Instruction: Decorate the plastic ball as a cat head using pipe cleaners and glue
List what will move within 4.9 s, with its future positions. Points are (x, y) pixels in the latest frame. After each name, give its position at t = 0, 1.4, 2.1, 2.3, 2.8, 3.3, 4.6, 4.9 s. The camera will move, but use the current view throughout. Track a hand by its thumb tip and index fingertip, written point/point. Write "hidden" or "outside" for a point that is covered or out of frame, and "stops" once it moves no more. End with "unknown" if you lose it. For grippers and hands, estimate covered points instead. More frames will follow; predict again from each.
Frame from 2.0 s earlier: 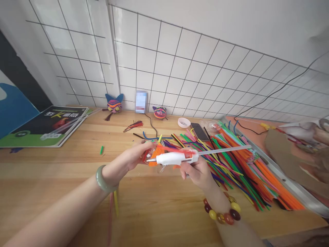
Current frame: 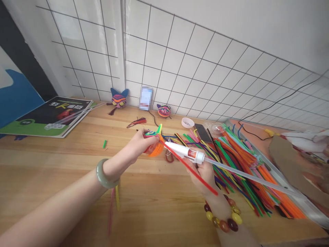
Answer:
red pipe cleaner: (190, 168) (184, 175) (182, 175) (185, 175) (180, 180) (190, 170) (182, 177) (178, 179)

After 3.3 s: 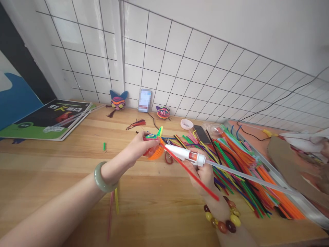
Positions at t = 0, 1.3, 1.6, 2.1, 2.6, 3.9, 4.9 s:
plastic ball decorated with orange pipe cleaners: (154, 148) (154, 148) (153, 147) (153, 147) (151, 145) (158, 149) (161, 150)
white hot glue gun: (186, 155) (185, 156) (184, 157) (185, 157) (184, 156) (158, 173) (158, 173)
red pipe cleaner: (190, 172) (182, 179) (177, 181) (180, 180) (184, 169) (167, 195) (154, 198)
left hand: (163, 141)/(156, 137) (163, 141)/(156, 138) (163, 141)/(157, 138) (162, 141)/(156, 137) (160, 137)/(154, 136) (163, 143)/(157, 136) (168, 143)/(160, 143)
right hand: (185, 161)/(188, 152) (184, 163)/(187, 154) (184, 163)/(187, 155) (184, 164)/(186, 155) (186, 163)/(187, 151) (170, 169)/(163, 161) (167, 171)/(158, 166)

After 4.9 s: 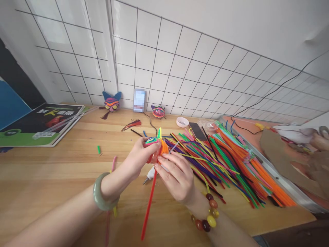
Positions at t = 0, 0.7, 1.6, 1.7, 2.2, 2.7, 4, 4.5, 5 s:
red pipe cleaner: (151, 199) (152, 195) (145, 188) (149, 189) (153, 185) (146, 191) (152, 193) (154, 197) (152, 197)
left hand: (163, 143)/(156, 142) (162, 143)/(157, 145) (162, 142)/(156, 145) (163, 142)/(156, 146) (164, 143)/(157, 147) (163, 144)/(155, 143) (163, 148)/(157, 150) (164, 146)/(159, 152) (163, 149)/(157, 152)

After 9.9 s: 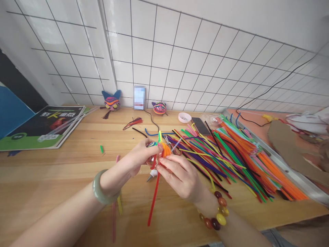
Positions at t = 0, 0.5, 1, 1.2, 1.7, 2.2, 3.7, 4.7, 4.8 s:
red pipe cleaner: (155, 193) (155, 193) (155, 193) (155, 193) (154, 192) (156, 189) (157, 177) (154, 187) (154, 186)
left hand: (162, 149)/(158, 148) (162, 149)/(158, 147) (162, 149)/(158, 148) (162, 149)/(158, 148) (164, 148)/(159, 149) (163, 138)/(161, 149) (166, 157)/(164, 137) (166, 148)/(159, 146) (166, 146)/(159, 146)
right hand: (163, 170)/(157, 167) (163, 170)/(157, 167) (163, 170)/(157, 167) (163, 170)/(156, 167) (163, 170)/(156, 165) (167, 165)/(159, 161) (175, 158)/(170, 149) (163, 166)/(157, 160) (163, 166)/(157, 160)

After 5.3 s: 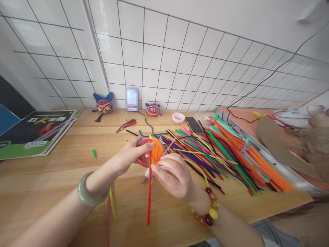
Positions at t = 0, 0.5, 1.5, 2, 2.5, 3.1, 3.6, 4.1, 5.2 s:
plastic ball decorated with orange pipe cleaners: (151, 152) (141, 140) (134, 132) (138, 134) (136, 136) (142, 141) stops
white hot glue gun: (149, 173) (159, 166) (176, 149) (172, 161) (179, 154) (168, 166) (169, 167) (168, 169) (167, 171)
red pipe cleaner: (150, 188) (139, 165) (141, 152) (148, 159) (144, 158) (145, 169) (150, 172) (147, 173) (144, 173)
left hand: (157, 142)/(152, 146) (141, 128)/(146, 132) (131, 120)/(138, 126) (136, 123)/(139, 130) (137, 123)/(140, 130) (144, 128)/(144, 137) (146, 130)/(146, 136) (146, 129)/(146, 136) (142, 128)/(145, 137)
right hand: (158, 170)/(151, 166) (167, 152)/(166, 155) (174, 155)/(172, 161) (170, 170)/(166, 156) (174, 163)/(171, 151) (169, 172)/(168, 154) (169, 170)/(169, 151) (170, 174)/(170, 153) (168, 178)/(171, 156)

